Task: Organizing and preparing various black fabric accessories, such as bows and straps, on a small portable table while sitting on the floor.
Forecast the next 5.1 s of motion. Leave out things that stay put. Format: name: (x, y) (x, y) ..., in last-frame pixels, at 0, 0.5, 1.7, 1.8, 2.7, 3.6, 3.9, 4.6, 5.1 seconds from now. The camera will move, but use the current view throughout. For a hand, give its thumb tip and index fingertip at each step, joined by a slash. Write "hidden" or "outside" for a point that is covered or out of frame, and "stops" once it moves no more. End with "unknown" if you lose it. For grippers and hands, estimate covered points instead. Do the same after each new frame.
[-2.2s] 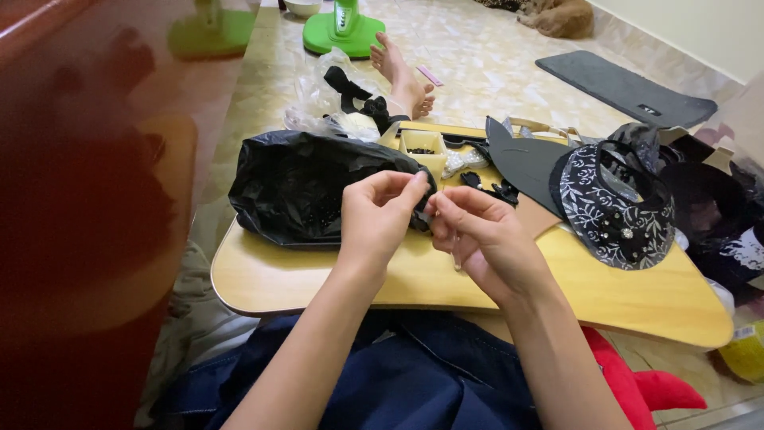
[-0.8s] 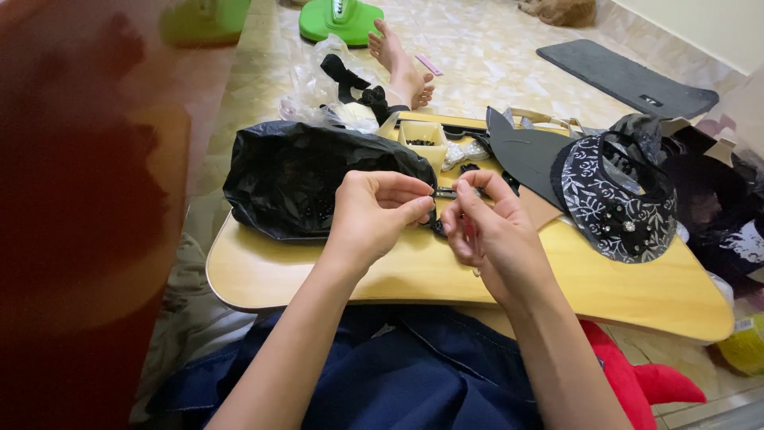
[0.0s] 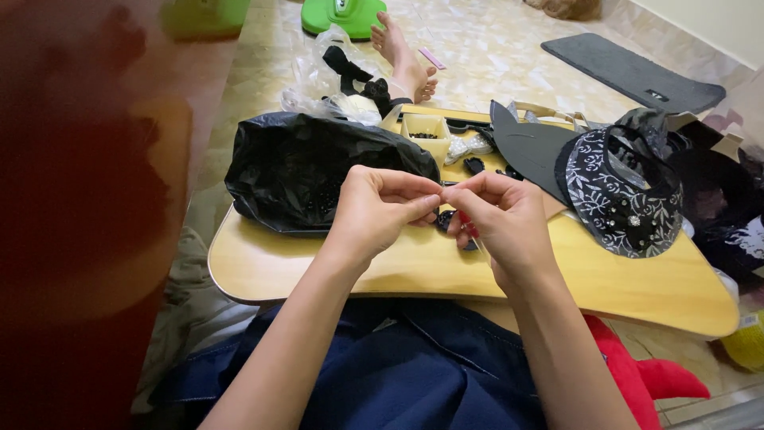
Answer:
black thread spool: hidden hidden hidden hidden hidden (513, 204) (514, 189) (480, 217) (496, 188)
sewing needle: (442, 195) (441, 194) (438, 194) (437, 195) hidden hidden hidden hidden (518, 163)
left hand: (435, 203)/(434, 188) (434, 201)/(433, 189) (431, 204)/(431, 191) (432, 200)/(431, 194) (418, 189)/(418, 191) (490, 210)/(489, 205) (498, 211)/(495, 192) (480, 209)/(470, 207) (475, 210)/(456, 215)
right hand: (445, 194)/(445, 197) (443, 196)/(444, 197) (442, 200)/(442, 200) (441, 203)/(440, 201) (466, 215)/(466, 207) (549, 210)/(546, 203) (521, 196)/(523, 191) (495, 199)/(488, 193) (522, 174)/(517, 179)

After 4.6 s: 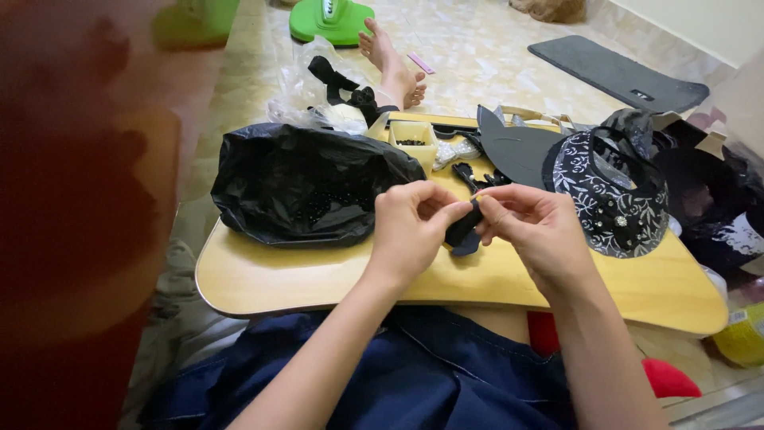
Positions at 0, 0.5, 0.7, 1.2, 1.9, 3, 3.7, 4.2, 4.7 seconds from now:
red and clear needle threader: hidden hidden hidden hidden hidden (469, 200) (471, 196) (473, 193) (483, 179)
black thread spool: (464, 222) (479, 193) (505, 188) (551, 189) (449, 188) stops
sewing needle: hidden (505, 165) (529, 163) hidden hidden (448, 178) (448, 185) (448, 190) (441, 185)
left hand: (469, 212)/(458, 210) (463, 213)/(445, 218) (434, 215)/(426, 201) (304, 158)/(315, 162) (399, 178)/(401, 141) (410, 225)/(436, 169) (406, 203)/(407, 188) (445, 198)/(444, 193) (430, 185)/(433, 184)
right hand: (483, 201)/(476, 195) (509, 175)/(504, 180) (539, 169)/(531, 178) (583, 180)/(570, 185) (484, 179)/(496, 167) (450, 175)/(447, 172) (462, 183)/(458, 179) (447, 189)/(449, 194) (478, 179)/(472, 154)

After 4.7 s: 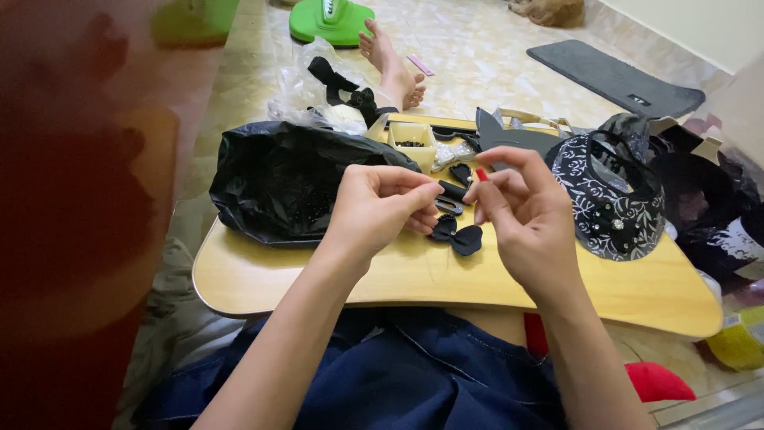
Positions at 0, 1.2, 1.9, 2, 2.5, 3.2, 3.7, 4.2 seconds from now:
red and clear needle threader: (486, 183) hidden hidden hidden hidden hidden hidden (462, 190)
length of black thread: hidden (442, 260) (450, 259) (456, 258) (454, 260) (439, 174) hidden hidden
left hand: (433, 188)/(434, 187) (443, 187)/(445, 177) (451, 188)/(452, 171) (452, 190)/(454, 166) (451, 194)/(454, 179) (405, 147)/(411, 144) (417, 174)/(425, 162) (462, 205)/(459, 185)
right hand: (481, 183)/(475, 158) (470, 187)/(456, 190) (463, 186)/(452, 189) (463, 187)/(452, 189) (461, 194)/(450, 196) (471, 197)/(461, 192) (467, 191)/(466, 178) (458, 192)/(458, 180)

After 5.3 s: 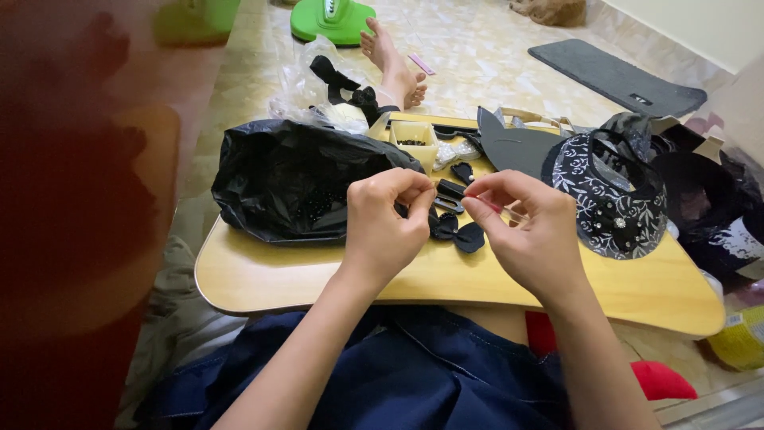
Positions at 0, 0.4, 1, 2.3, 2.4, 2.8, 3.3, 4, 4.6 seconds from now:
red and clear needle threader: (503, 210) (508, 221) (574, 224) (517, 215) (527, 222) hidden hidden hidden (488, 206)
sewing needle: (434, 185) (417, 178) (393, 169) hidden hidden hidden (433, 188) (475, 154) hidden
length of black thread: hidden hidden (464, 190) hidden hidden (398, 262) (417, 244) (452, 190) hidden
left hand: (431, 191)/(437, 192) (419, 195)/(422, 201) (384, 180)/(387, 177) (446, 235)/(449, 237) (438, 224)/(442, 223) (413, 183)/(416, 183) (427, 190)/(430, 188) (437, 217)/(431, 193) (454, 203)/(464, 236)
right hand: (466, 200)/(466, 193) (483, 213)/(481, 205) (548, 213)/(545, 207) (541, 179)/(524, 181) (560, 174)/(546, 175) (484, 187)/(482, 179) (439, 180)/(435, 170) (475, 153)/(468, 157) (495, 140)/(489, 145)

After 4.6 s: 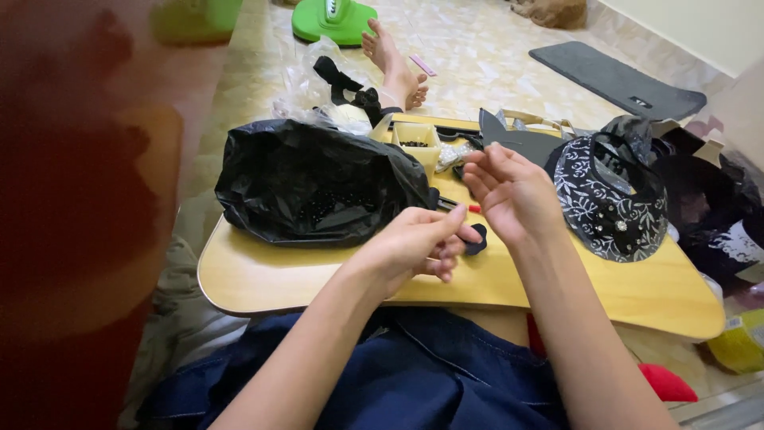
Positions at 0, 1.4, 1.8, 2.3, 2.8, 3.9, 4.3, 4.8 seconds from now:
black thread spool: (432, 198) (490, 174) (479, 188) hidden hidden hidden hidden hidden
left hand: (457, 205)/(467, 238) (266, 130)/(259, 152) (347, 222)/(332, 244) (452, 208)/(475, 183) (566, 201)/(518, 219) (343, 142)/(350, 145) (320, 146)/(331, 154) (279, 154)/(292, 161)
right hand: (499, 143)/(493, 148) (529, 138)/(525, 144) (531, 135)/(534, 144) (548, 130)/(553, 142) (517, 115)/(519, 124) (536, 154)/(535, 159) stops

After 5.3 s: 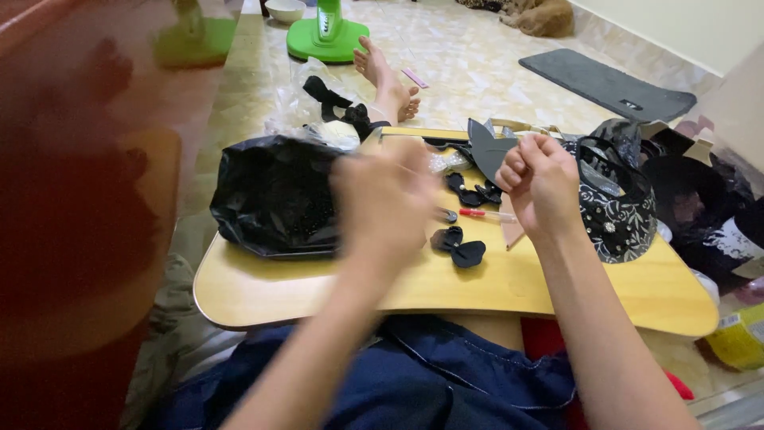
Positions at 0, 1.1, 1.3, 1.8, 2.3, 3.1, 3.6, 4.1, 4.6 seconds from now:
sewing needle: (525, 134) (513, 138) (507, 138) hidden hidden hidden hidden hidden hidden
length of black thread: hidden hidden hidden hidden hidden hidden (524, 204) (416, 278) (407, 269)
left hand: (422, 171)/(423, 178) (451, 207)/(457, 227) (435, 211)/(430, 212) (507, 206)/(528, 231) (458, 169)/(494, 181) (428, 171)/(437, 165) (407, 191)/(423, 201) (407, 212)/(410, 233) (408, 227)/(403, 251)
right hand: (528, 131)/(528, 140) (519, 135)/(516, 142) (509, 136)/(506, 142) (493, 133)/(491, 138) (500, 138)/(491, 149) (637, 182)/(636, 183) (637, 212)/(634, 216) (468, 212)/(467, 203) (414, 238)/(402, 213)

